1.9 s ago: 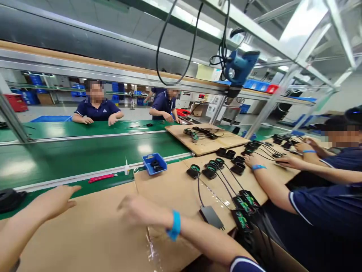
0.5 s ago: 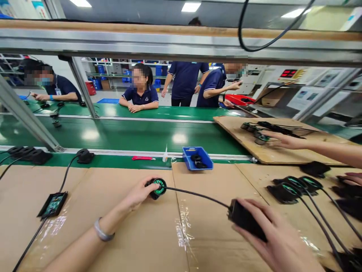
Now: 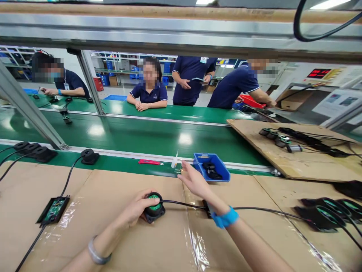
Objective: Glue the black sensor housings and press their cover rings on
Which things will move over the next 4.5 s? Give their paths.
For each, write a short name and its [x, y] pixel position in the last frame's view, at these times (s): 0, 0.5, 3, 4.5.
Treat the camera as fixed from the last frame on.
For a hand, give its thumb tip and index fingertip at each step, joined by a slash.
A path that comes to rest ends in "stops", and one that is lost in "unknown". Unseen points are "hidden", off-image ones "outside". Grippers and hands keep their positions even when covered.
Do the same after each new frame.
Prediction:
small white glue bottle: [175, 162] [186, 171] [189, 197] [192, 207]
left hand: [163, 199]/[159, 200] [160, 214]/[158, 193] [155, 207]/[159, 202] [156, 217]/[162, 201]
right hand: [178, 175]/[178, 165] [184, 170]/[181, 166] [196, 200]/[189, 196] [185, 207]/[187, 197]

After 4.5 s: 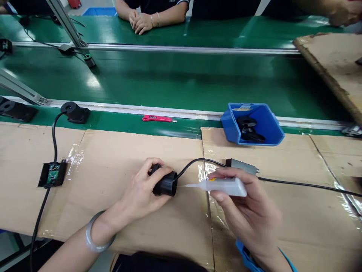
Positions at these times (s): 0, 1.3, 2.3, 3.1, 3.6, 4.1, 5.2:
black sensor housing with cable and metal box: [164, 182] [165, 182] [165, 181] [179, 195] [179, 195] [180, 195] [172, 185]
small white glue bottle: [222, 187] [208, 196] [210, 197] [216, 215] [213, 213] [214, 210] [291, 217]
left hand: [166, 187]/[173, 172] [164, 185]/[173, 171] [164, 185]/[173, 171] [194, 219]/[181, 184] [196, 220]/[182, 185] [195, 219]/[182, 185] [187, 206]/[175, 177]
right hand: [210, 188]/[215, 173] [196, 201]/[197, 187] [199, 199]/[202, 188] [205, 207]/[205, 197] [202, 207]/[203, 199] [203, 205]/[202, 196] [269, 196]/[286, 190]

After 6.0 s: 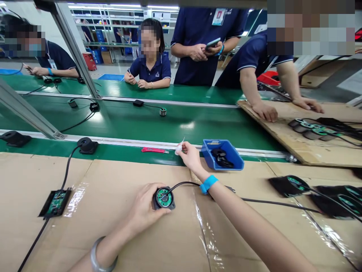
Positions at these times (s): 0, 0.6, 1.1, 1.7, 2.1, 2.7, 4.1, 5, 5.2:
black sensor housing with cable and metal box: [163, 199] [164, 199] [169, 198] [165, 195] [167, 195] [167, 196] [166, 194] [168, 209] [167, 214]
black cover ring: hidden hidden [180, 184] [162, 193] [165, 193] [167, 195] [166, 192] [168, 214] [166, 216]
left hand: [167, 210]/[167, 189] [171, 211]/[167, 186] [164, 193]/[170, 172] [166, 199]/[165, 191] [171, 203]/[172, 199] [170, 206]/[173, 202] [175, 187]/[178, 188] [172, 218]/[169, 204] [170, 206]/[172, 205]
right hand: [175, 146]/[176, 146] [215, 152]/[219, 150] [191, 179]/[182, 175] [178, 197]/[178, 194] [181, 197]/[178, 194] [181, 198]/[179, 194] [172, 213]/[165, 203] [177, 212]/[172, 198] [173, 211]/[164, 196]

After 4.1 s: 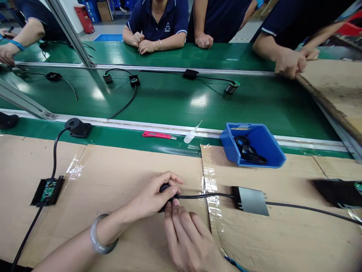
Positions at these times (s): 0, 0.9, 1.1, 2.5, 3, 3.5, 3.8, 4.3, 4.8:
black sensor housing with cable and metal box: [167, 196] [168, 213] [165, 221] [183, 212] [184, 214] [185, 213] [185, 216] [176, 223] [184, 218]
black cover ring: [166, 192] [167, 219] [165, 224] [183, 215] [183, 218] [186, 218] [185, 221] [176, 227] [182, 225]
left hand: [179, 187]/[182, 187] [172, 226]/[169, 206] [170, 213]/[173, 209] [195, 213]/[187, 205] [194, 218]/[188, 215] [184, 210]/[189, 205] [183, 207]/[187, 211] [182, 209]/[178, 211] [183, 212]/[180, 211]
right hand: [173, 225]/[165, 206] [179, 218]/[174, 198] [174, 219]/[164, 197] [192, 208]/[181, 191] [192, 213]/[180, 198] [195, 209]/[184, 194] [192, 213]/[185, 196] [183, 220]/[178, 200] [186, 218]/[181, 197]

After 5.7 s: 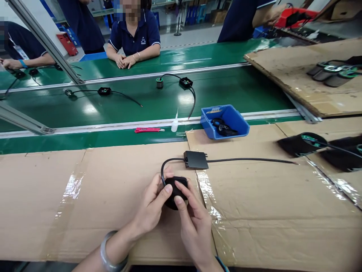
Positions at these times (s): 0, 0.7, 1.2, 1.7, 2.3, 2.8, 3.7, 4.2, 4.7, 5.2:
black sensor housing with cable and metal box: [176, 192] [179, 192] [180, 190] [182, 193] [185, 198] [208, 222] [225, 209] [225, 217] [236, 226] [253, 231]
black cover ring: [173, 198] [179, 199] [180, 198] [182, 200] [186, 205] [212, 230] hidden hidden hidden [255, 242]
left hand: [172, 184]/[175, 178] [178, 203]/[175, 200] [181, 200]/[179, 201] [180, 204]/[189, 197] [184, 207]/[187, 201] [205, 235]/[203, 220] [230, 218]/[235, 211] [233, 215]/[248, 215] [238, 218]/[256, 219] [251, 245]/[239, 218]
right hand: [178, 197]/[175, 182] [188, 199]/[186, 180] [189, 201]/[191, 181] [192, 205]/[190, 186] [193, 204]/[188, 189] [212, 229]/[205, 211] [243, 207]/[224, 202] [243, 190]/[223, 197] [260, 197]/[230, 205] [268, 238]/[248, 209]

